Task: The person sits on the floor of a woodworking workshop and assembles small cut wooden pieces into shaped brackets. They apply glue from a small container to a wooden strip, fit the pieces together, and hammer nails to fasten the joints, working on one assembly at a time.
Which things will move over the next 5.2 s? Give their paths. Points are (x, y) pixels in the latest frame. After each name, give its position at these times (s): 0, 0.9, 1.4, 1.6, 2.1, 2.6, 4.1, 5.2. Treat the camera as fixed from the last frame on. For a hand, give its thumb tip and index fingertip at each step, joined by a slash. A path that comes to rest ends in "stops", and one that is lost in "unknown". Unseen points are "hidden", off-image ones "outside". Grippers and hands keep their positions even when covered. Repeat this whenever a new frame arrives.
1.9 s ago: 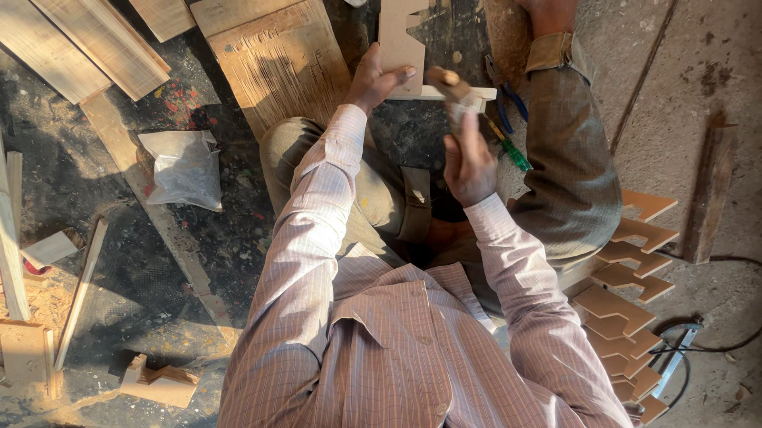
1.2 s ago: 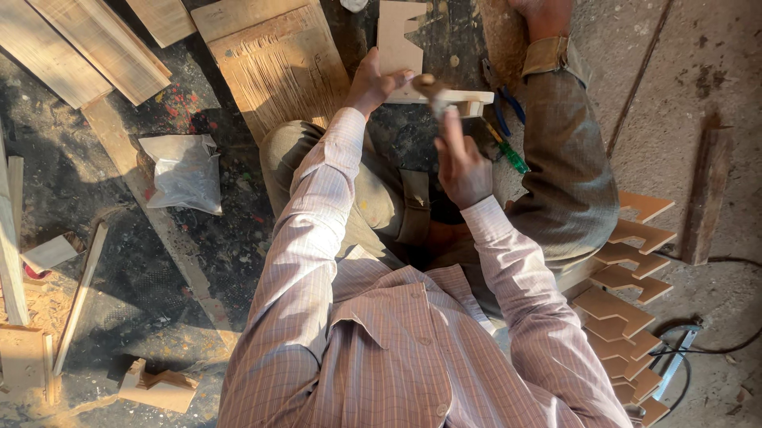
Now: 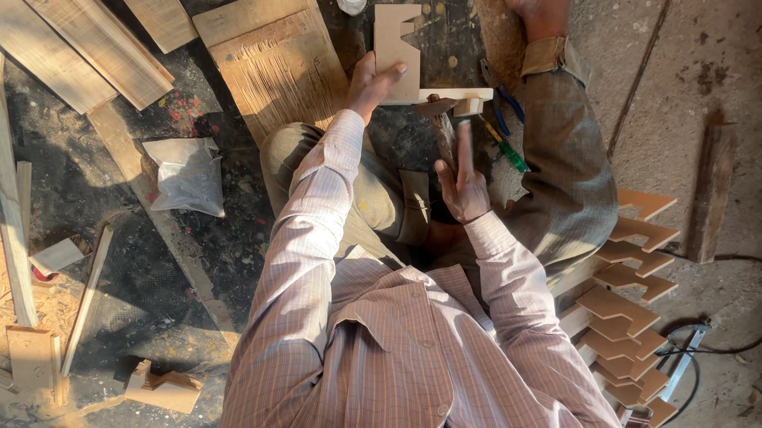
hammer with wooden handle: (442, 125) hidden hidden hidden hidden hidden hidden (443, 166)
assembled wooden bracket with two notched sides: (414, 80) (483, 200) (502, 263) (505, 315) (524, 389) outside outside hidden
left hand: (403, 65)/(396, 59) (388, 201)/(406, 187) (401, 269)/(426, 255) (433, 318)/(435, 296) (458, 396)/(464, 378) outside (459, 310)/(456, 287) (167, 73)/(119, 73)
right hand: (439, 164)/(471, 130) (456, 268)/(498, 194) (524, 306)/(507, 267) (515, 362)/(511, 292) (481, 408)/(560, 354) outside/(563, 410) outside (453, 213)/(466, 188)

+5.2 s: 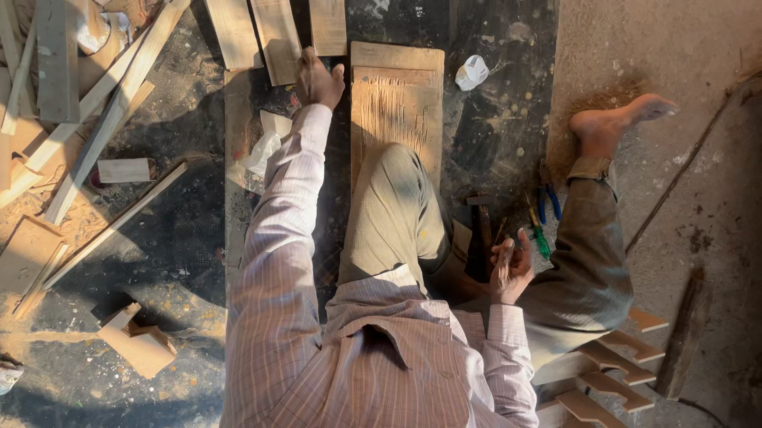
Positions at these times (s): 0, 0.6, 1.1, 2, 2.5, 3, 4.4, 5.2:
wooden base plank with cross block: (327, 24) outside (454, 101) (504, 161) (514, 145) (506, 128) (505, 127) (507, 135)
left hand: (342, 62)/(312, 48) outside (479, 159)/(470, 117) (485, 156)/(498, 131) (483, 153)/(490, 128) (481, 119)/(485, 111) (477, 121)/(484, 111) (479, 135)/(485, 117)
right hand: (508, 241)/(520, 230) (510, 210)/(519, 203) (476, 192)/(525, 161) (549, 173)/(536, 175) (564, 162)/(584, 156) (492, 77)/(509, 52) (522, 89)/(529, 76) (527, 171)/(552, 139)

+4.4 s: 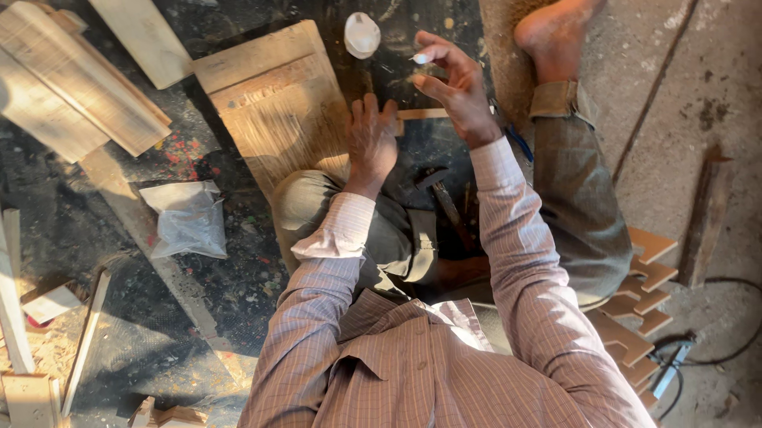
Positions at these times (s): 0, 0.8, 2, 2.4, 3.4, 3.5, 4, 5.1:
wooden base plank with cross block: (426, 114) (437, 121) (438, 122) (437, 123) (440, 123) (440, 123) (440, 122) (421, 111)
left hand: (386, 127)/(389, 113) (396, 140)/(393, 121) (398, 144)/(394, 122) (398, 144)/(395, 122) (397, 144)/(395, 123) (397, 145)/(395, 123) (395, 134)/(395, 121) (386, 118)/(388, 106)
right hand: (419, 82)/(422, 61) (471, 158)/(486, 119) (467, 159)/(510, 117) (437, 166)/(479, 118) (476, 154)/(511, 125) (476, 153)/(510, 123) (470, 142)/(496, 112) (366, 55)/(376, 36)

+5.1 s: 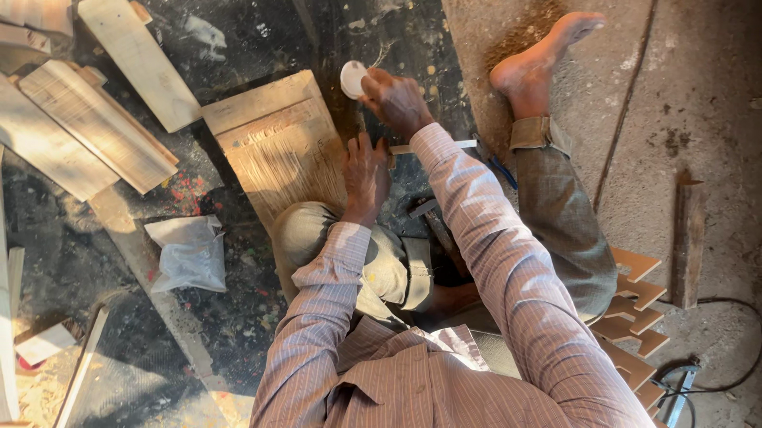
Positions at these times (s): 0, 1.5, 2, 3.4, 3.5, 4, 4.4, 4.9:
wooden base plank with cross block: (411, 149) (442, 194) (436, 205) (433, 214) (434, 212) (438, 199) (439, 197) (435, 180)
notched MDF side panel: hidden hidden hidden (218, 350) (246, 281) (253, 224) (387, 210) (474, 157)
notched MDF side panel: hidden hidden hidden (224, 320) (250, 251) (278, 203) stops
left hand: (379, 156)/(380, 145) (306, 343)/(286, 345) (245, 406)/(225, 414) (253, 366)/(213, 370) (269, 308)/(234, 299) (255, 245)/(249, 233) (377, 251)/(347, 197) (460, 162)/(463, 136)
right hand: (359, 101)/(367, 85) (489, 205)/(515, 174) (484, 221)/(504, 195) (482, 227)/(504, 201) (482, 224)/(505, 199) (484, 213)/(512, 184) (484, 209)/(515, 179) (473, 192)/(512, 160)

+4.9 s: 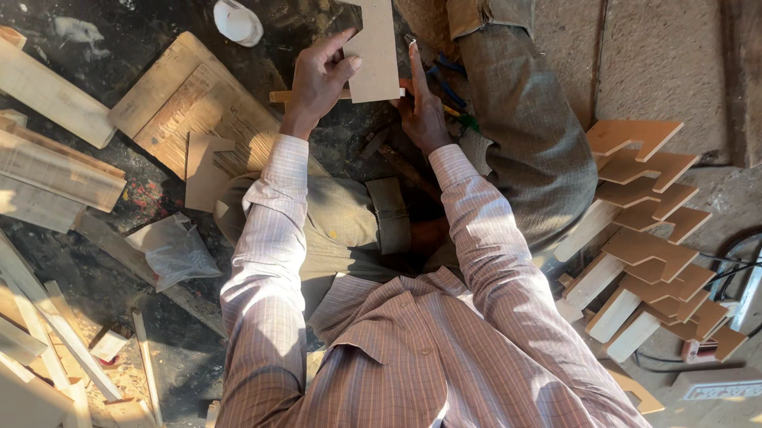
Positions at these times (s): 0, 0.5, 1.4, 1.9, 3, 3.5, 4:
notched MDF side panel: (374, 50) (378, 50) (378, 57) (378, 60) (385, 58) (388, 41) (389, 35)
left hand: (357, 62)/(351, 28) (363, 52)/(360, 20) (368, 98)/(369, 59) (368, 101)/(366, 68) (339, 119)/(327, 72) (187, 206)/(169, 201) (197, 237)/(185, 233)
right hand: (394, 93)/(416, 37) (415, 85)/(459, 55) (399, 86)/(450, 54) (397, 89)/(449, 61) (405, 93)/(452, 61) (409, 85)/(454, 49) (408, 80)/(453, 45)

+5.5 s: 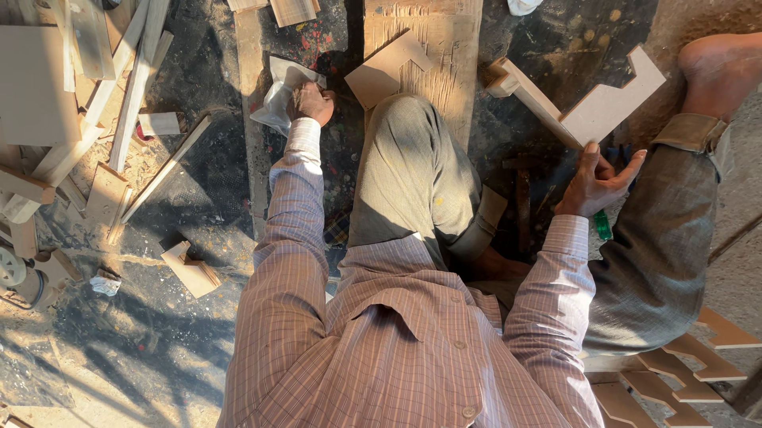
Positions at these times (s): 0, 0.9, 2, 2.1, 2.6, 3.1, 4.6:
notched MDF side panel: (612, 101) (611, 100) (610, 98) (610, 100) (608, 102) (598, 114) (594, 110)
small metal nail: hidden (329, 97) (409, 31) (429, 30) (431, 23) (581, 134) (585, 144)
left hand: (330, 88)/(321, 88) (324, 86)/(326, 76) (407, 21)/(408, 22) (435, 20)/(435, 19) (434, 21)/(436, 12) (574, 129)/(582, 128) (579, 137)/(593, 130)
right hand: (594, 145)/(646, 150) (594, 142)/(646, 148) (592, 142)/(643, 148) (592, 142)/(643, 149) (591, 145)/(642, 150) (588, 148)/(639, 155) (582, 147)/(629, 153)

